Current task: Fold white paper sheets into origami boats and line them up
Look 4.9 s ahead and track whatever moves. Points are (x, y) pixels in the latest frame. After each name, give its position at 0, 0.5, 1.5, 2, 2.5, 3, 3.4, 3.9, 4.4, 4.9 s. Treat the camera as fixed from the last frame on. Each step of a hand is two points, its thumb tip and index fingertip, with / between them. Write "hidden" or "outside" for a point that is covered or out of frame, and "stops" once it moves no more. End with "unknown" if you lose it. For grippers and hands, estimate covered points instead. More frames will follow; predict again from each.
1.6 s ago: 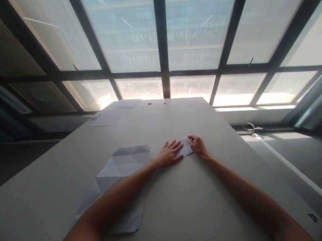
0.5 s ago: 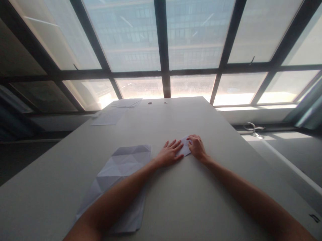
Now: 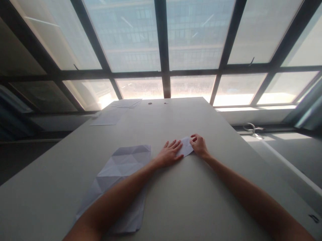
small folded white paper sheet: (186, 147) (184, 143) (179, 143) (181, 144) (180, 148) (182, 148) stops
left hand: (183, 156)/(184, 144) (182, 151)/(180, 139) (170, 144)/(176, 137) (182, 152)/(182, 143) stops
right hand: (191, 140)/(190, 137) (193, 133)/(192, 128) (187, 145)/(185, 140) (183, 146)/(183, 138) (182, 149)/(177, 141) (184, 145)/(184, 137) (187, 142)/(188, 136) (188, 140)/(189, 132) (189, 139)/(188, 130) (188, 140)/(187, 143)

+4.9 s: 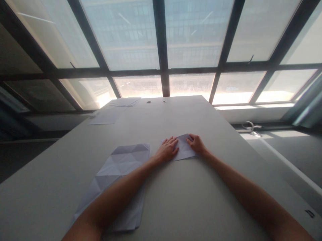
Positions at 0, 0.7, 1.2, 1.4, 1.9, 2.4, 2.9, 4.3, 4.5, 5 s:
right hand: (187, 139)/(186, 142) (180, 146)/(178, 147) (180, 147)/(179, 138) (180, 146)/(180, 138) (191, 139)/(192, 134) (184, 143)/(183, 137) (187, 141)/(185, 137) (181, 147)/(179, 138) stops

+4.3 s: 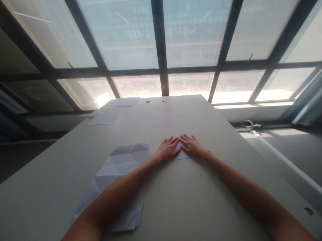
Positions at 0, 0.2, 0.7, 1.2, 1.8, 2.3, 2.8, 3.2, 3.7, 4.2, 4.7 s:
right hand: (181, 147)/(178, 137) (180, 146)/(179, 137) (182, 147)/(180, 138) (181, 144)/(180, 137) (190, 139)/(187, 132) (180, 145)/(179, 137) (181, 145)/(176, 142) (180, 147)/(175, 140) (179, 145)/(179, 137) (187, 141)/(185, 136) (180, 145)/(180, 137)

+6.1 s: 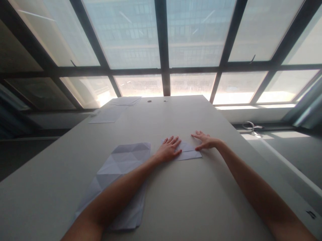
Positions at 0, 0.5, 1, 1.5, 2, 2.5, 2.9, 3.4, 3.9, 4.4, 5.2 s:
small folded white paper sheet: (184, 150) (183, 150) (186, 151) (186, 152) (184, 151) (181, 150) (182, 149) (180, 149) (177, 148) (176, 146) (183, 149)
right hand: (195, 151)/(192, 135) (185, 146)/(186, 135) (187, 143)/(184, 137) (185, 142)/(185, 136) (185, 142)/(185, 136) (181, 148)/(178, 139) (191, 141)/(187, 135) (183, 147)/(177, 138) (182, 146)/(178, 140) (183, 145)/(179, 138) (184, 145)/(180, 139)

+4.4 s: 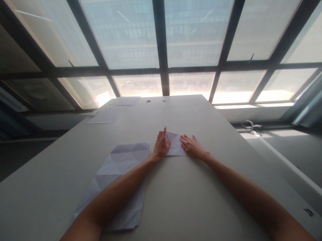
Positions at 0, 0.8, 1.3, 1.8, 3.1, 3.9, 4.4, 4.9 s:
small folded white paper sheet: (176, 145) (182, 148) (184, 151) (181, 149) (181, 147) (177, 146) (179, 148) (179, 149)
left hand: (170, 140)/(165, 127) (182, 153)/(185, 141) (183, 155)/(190, 147) (182, 152)/(177, 139) (184, 157)/(184, 141) (174, 142)/(177, 143) (177, 147)/(177, 138) (179, 145)/(179, 140)

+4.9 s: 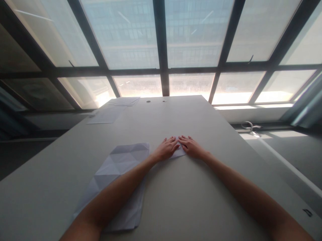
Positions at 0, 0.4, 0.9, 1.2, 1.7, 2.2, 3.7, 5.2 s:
small folded white paper sheet: (179, 149) (177, 150) (179, 148) (179, 146) (178, 144) (180, 142) stops
left hand: (179, 146)/(179, 140) (174, 145)/(177, 138) (179, 150)/(178, 139) (182, 154)/(179, 140) (181, 152)/(176, 139) (180, 150)/(180, 143) (170, 142)/(175, 141) (178, 148)/(177, 139)
right hand: (183, 146)/(176, 140) (181, 147)/(175, 147) (180, 148)/(176, 147) (180, 146)/(179, 147) (181, 144)/(179, 143) (183, 144)/(180, 142) (189, 139)/(188, 133) (186, 142)/(186, 135)

